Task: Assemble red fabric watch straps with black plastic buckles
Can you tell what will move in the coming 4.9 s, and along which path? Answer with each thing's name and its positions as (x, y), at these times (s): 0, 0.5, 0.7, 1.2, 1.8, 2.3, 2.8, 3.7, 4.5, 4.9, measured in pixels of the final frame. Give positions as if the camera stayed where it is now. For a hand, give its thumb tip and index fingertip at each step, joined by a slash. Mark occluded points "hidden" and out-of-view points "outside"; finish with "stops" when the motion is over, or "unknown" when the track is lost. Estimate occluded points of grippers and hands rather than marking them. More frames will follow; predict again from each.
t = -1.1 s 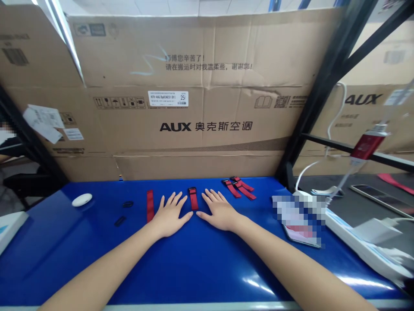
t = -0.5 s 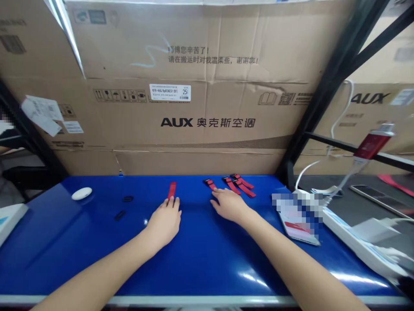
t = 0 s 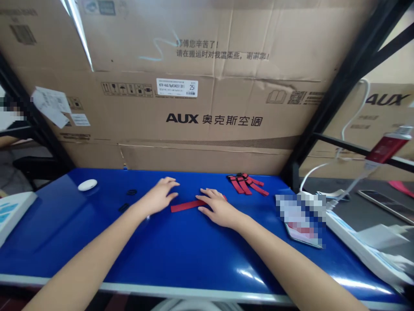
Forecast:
red fabric strap: (193, 205) (211, 201) (214, 203) (216, 202) (217, 203) (208, 204) (223, 199) (213, 205) (199, 207) (199, 208)
black plastic loop buckle: (131, 193) (150, 190) (159, 189) (187, 199) (190, 201) hidden hidden hidden hidden hidden
black plastic buckle: (124, 208) (124, 208) (124, 208) (124, 208) (124, 208) (124, 208) (146, 206) (192, 201) (196, 203) (197, 204)
right hand: (202, 208)/(198, 197) (224, 200)/(221, 202) (202, 208)/(202, 200) (199, 201)/(198, 203) (198, 201)/(199, 203) (194, 205)/(196, 201) (206, 192)/(209, 194) (199, 201)/(201, 203) (200, 205)/(204, 207) (202, 207)/(206, 209)

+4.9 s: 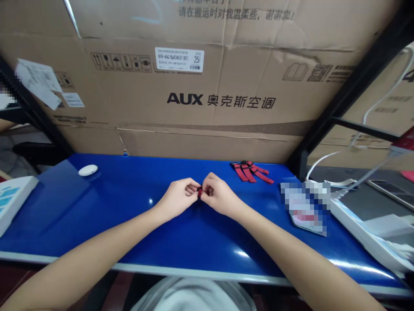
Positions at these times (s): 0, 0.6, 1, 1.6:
red fabric strap: (201, 194) (203, 191) (198, 181) (201, 189)
black plastic buckle: (199, 191) (202, 190) (183, 183) (196, 188)
left hand: (200, 194)/(202, 189) (201, 194)/(201, 188) (186, 184)/(185, 182) (197, 181)/(190, 181)
right hand: (203, 194)/(208, 195) (207, 184)/(207, 181) (215, 185)/(217, 181) (204, 186)/(206, 193)

